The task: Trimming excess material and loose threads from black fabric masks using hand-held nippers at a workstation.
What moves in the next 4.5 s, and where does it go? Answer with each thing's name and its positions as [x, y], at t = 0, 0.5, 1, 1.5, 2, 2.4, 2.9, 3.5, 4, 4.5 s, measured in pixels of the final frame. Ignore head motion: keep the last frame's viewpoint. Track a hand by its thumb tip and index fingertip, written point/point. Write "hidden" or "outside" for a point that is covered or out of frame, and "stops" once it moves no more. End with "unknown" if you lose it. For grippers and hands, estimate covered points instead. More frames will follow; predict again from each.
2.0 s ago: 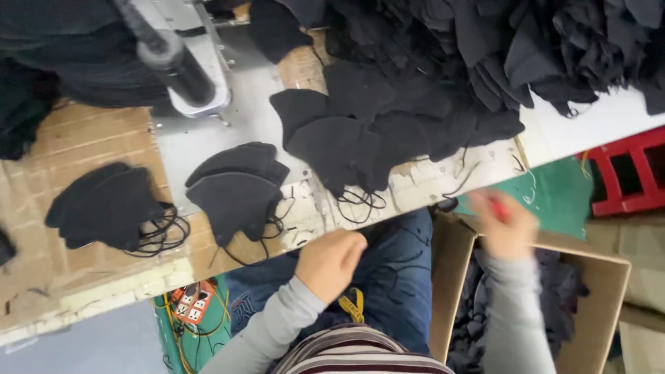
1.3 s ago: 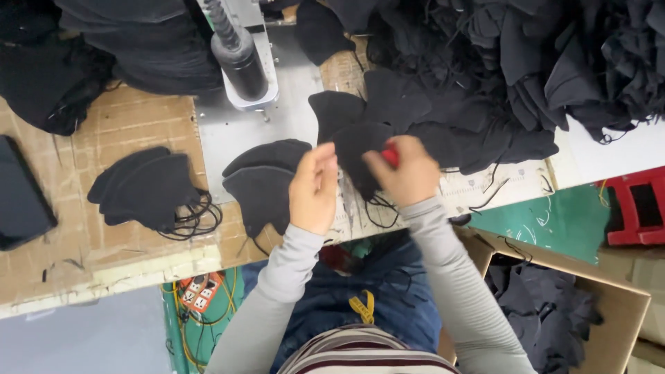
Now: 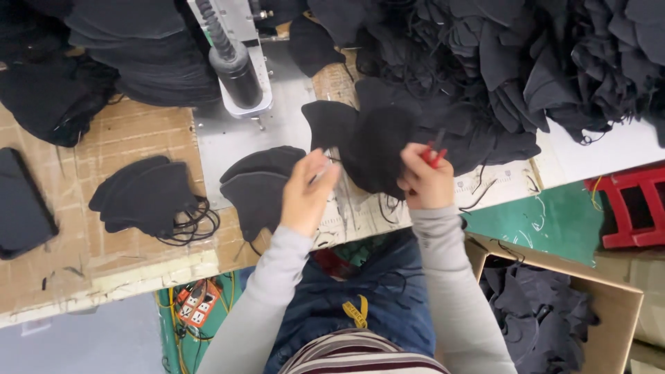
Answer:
red-handled thread nippers: [433, 154] [434, 196] [432, 209] [472, 179] [412, 155] [495, 265] [439, 289] [523, 284] [519, 285] [478, 266]
black fabric mask with ear loops: [384, 140] [388, 152] [375, 148] [163, 179] [145, 196] stops
black fabric mask: hidden hidden hidden [381, 167] [377, 171] [441, 278] [432, 274] [480, 249] [462, 268] [413, 260]
black fabric mask: hidden hidden hidden hidden hidden [378, 164] [378, 164] [378, 164] [379, 155] [356, 134]
left hand: [333, 170]/[322, 153] [367, 156]/[371, 149] [360, 152]/[364, 144] [153, 193]/[146, 202] [148, 205]/[113, 200] [397, 205]/[400, 186] [423, 266]/[422, 260] [432, 275]/[424, 282] [388, 195]/[385, 193] [347, 149]/[353, 124]
right hand: [404, 153]/[402, 152] [435, 183]/[406, 185] [420, 214]/[403, 209] [448, 175]/[448, 168] [401, 170]/[411, 155] [473, 275]/[472, 263] [436, 286]/[429, 267] [495, 272]/[506, 270] [492, 277]/[495, 268] [447, 263]/[461, 238]

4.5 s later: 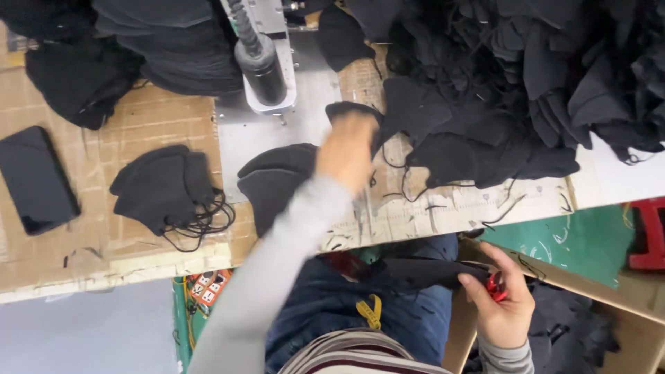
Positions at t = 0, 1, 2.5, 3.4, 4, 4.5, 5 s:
red-handled thread nippers: [496, 286] [506, 268] [528, 257] [467, 231] [419, 236] [414, 234] [471, 226]
black fabric mask: [426, 273] [442, 243] hidden hidden hidden hidden hidden
black fabric mask: [355, 118] [462, 207] hidden hidden hidden hidden hidden
black fabric mask with white lining: [415, 108] [415, 108] [432, 122] [432, 165] [446, 184] [433, 182] [428, 195]
left hand: [364, 152]/[372, 126] [431, 262]/[427, 245] [394, 121]/[392, 98] [396, 166]/[386, 185] [413, 188]/[413, 183] [401, 188]/[399, 198] [396, 199]/[396, 198]
right hand: [463, 278]/[480, 254] [478, 256]/[486, 249] [503, 238]/[506, 230] [473, 223]/[453, 212] [410, 243]/[420, 217] [404, 242]/[414, 216] [444, 227]/[448, 229]

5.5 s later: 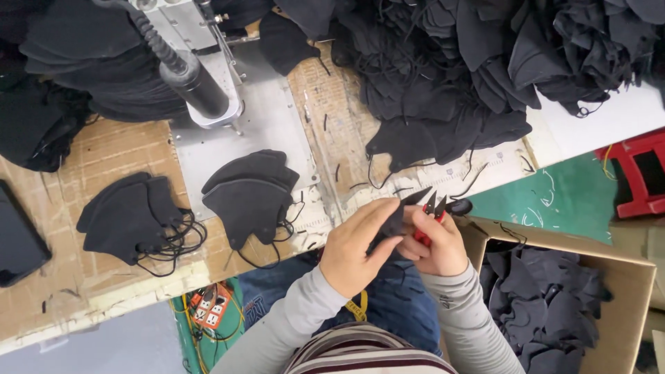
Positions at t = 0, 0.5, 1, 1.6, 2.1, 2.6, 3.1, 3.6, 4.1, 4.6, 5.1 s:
red-handled thread nippers: [431, 216] [422, 229] [452, 229] [395, 213] [402, 238] [412, 267] [409, 265] [439, 261] [414, 261] [461, 190] [423, 161]
black fabric mask with white lining: [398, 216] [412, 218] [378, 223] [350, 215] [392, 214] [403, 207] [399, 206] [380, 203] [379, 204] [256, 194] [248, 196]
black fabric mask with ear loops: [405, 140] [405, 140] [405, 140] [405, 140] [405, 140] [405, 140] [405, 140] [405, 140] [405, 140] [405, 140] [384, 158]
left hand: [399, 240]/[393, 201] [400, 249]/[401, 211] [315, 183]/[341, 181] [280, 251]/[293, 229] [370, 226]/[352, 244] [384, 217]/[387, 213] [385, 222]/[387, 212] [353, 208]/[359, 186] [350, 207]/[353, 193] [241, 194]/[236, 195] [394, 214]/[386, 166]
right hand: [417, 213]/[404, 214] [396, 240]/[392, 238] [435, 240]/[429, 231] [375, 213]/[379, 224] [483, 236]/[465, 220] [405, 276]/[412, 246] [404, 274]/[410, 246] [434, 268]/[437, 243] [411, 271]/[416, 241] [444, 186]/[458, 182] [406, 175]/[425, 161]

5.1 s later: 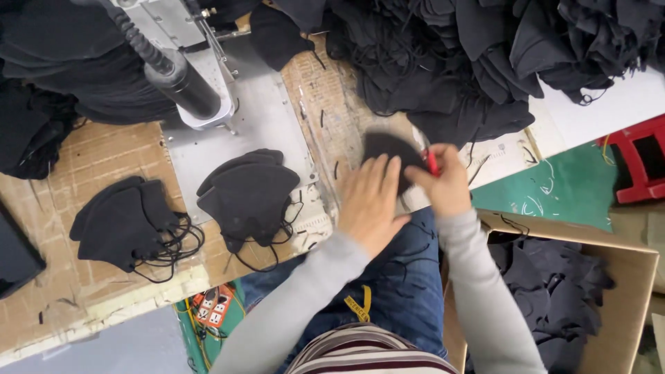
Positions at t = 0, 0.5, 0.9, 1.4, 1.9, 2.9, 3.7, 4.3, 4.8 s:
red-handled thread nippers: [428, 156] [460, 191] [487, 179] [400, 236] [437, 248] [429, 185] [408, 239] [416, 218] [389, 216]
black fabric mask with ear loops: [391, 156] [400, 191] [405, 188] [407, 184] [374, 191] [254, 179] [351, 214] [312, 177] [290, 167]
left hand: [401, 213]/[392, 163] [367, 181]/[377, 178] [375, 197]/[368, 216] [383, 202]/[376, 218] [358, 201]/[362, 179] [246, 194]/[239, 194] [320, 226]/[315, 202] [286, 192]/[291, 188] [265, 192]/[260, 193]
right hand: [411, 170]/[430, 156] [441, 197]/[438, 185] [476, 173]/[467, 165] [396, 246]/[402, 221] [431, 258]/[433, 232] [422, 185]/[421, 169] [388, 253]/[377, 257] [394, 225]/[384, 215] [364, 228]/[360, 221]

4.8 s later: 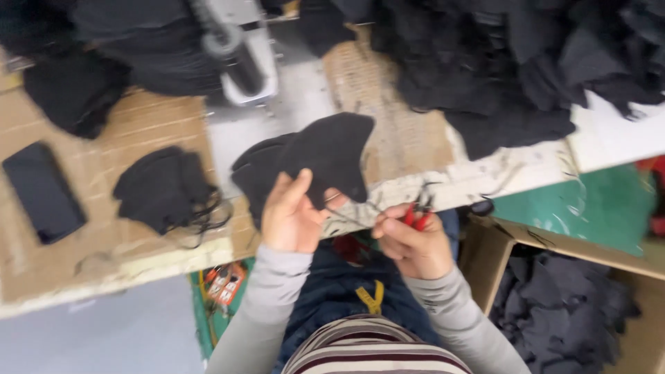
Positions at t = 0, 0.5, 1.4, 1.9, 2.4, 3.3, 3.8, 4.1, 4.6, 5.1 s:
red-handled thread nippers: [418, 214] [477, 180] [530, 237] [528, 236] [603, 330] [548, 311] [477, 257] [435, 120] [398, 204] [499, 241]
black fabric mask with ear loops: [328, 156] [297, 189] [297, 189] [297, 189] [297, 189] [297, 189] [297, 189] hidden hidden hidden
black fabric mask: [484, 132] [482, 143] [461, 233] [453, 225] [558, 254] [488, 245] [407, 249] [289, 188] [277, 198] [277, 198]
small bunch of black fabric masks: hidden hidden hidden hidden hidden hidden hidden [453, 103] [403, 157] [406, 164]
left hand: [301, 178]/[297, 179] [262, 192]/[225, 170] [438, 229]/[443, 223] [418, 223]/[408, 222] [442, 227]/[448, 228] [442, 242]/[449, 214] [387, 241]/[385, 228] [269, 192]/[255, 174] [368, 171]/[354, 153] [384, 159]/[380, 138]
right hand: [391, 224]/[388, 216] [473, 176]/[477, 159] [497, 246]/[493, 241] [493, 229]/[492, 222] [573, 304]/[590, 303] [515, 283]/[537, 275] [457, 252]/[458, 241] [450, 122]/[453, 99] [398, 206]/[410, 183] [476, 232]/[477, 223]

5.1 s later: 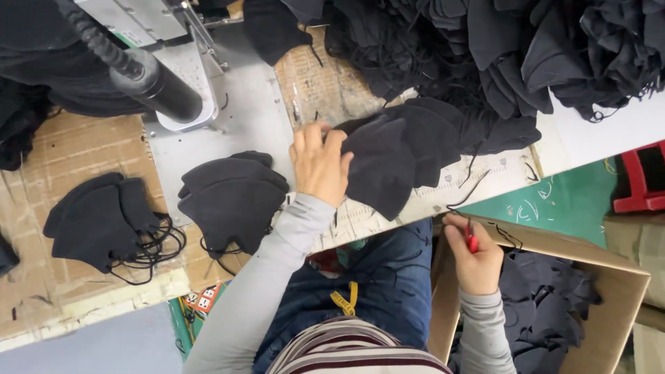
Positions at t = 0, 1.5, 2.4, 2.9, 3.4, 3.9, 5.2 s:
red-handled thread nippers: [471, 239] hidden [465, 158] [464, 189] [522, 259] [501, 252] [477, 266]
small bunch of black fabric masks: [374, 164] [417, 163] [390, 168] [375, 149] [387, 165] [387, 171] [382, 175]
black fabric mask: hidden hidden hidden [404, 217] [456, 266] [433, 260] [411, 261]
left hand: [351, 159]/[345, 136] [366, 147]/[380, 133] [362, 163]/[364, 135] [394, 202]/[392, 190] [373, 176]/[356, 139] [366, 180]/[353, 148] [349, 171]/[354, 162]
right hand: [448, 230]/[449, 220] [423, 162]/[400, 143] [437, 156]/[439, 150] [435, 195]/[441, 197] [494, 258]/[493, 251] [475, 252]/[473, 246] [444, 265]/[447, 250]

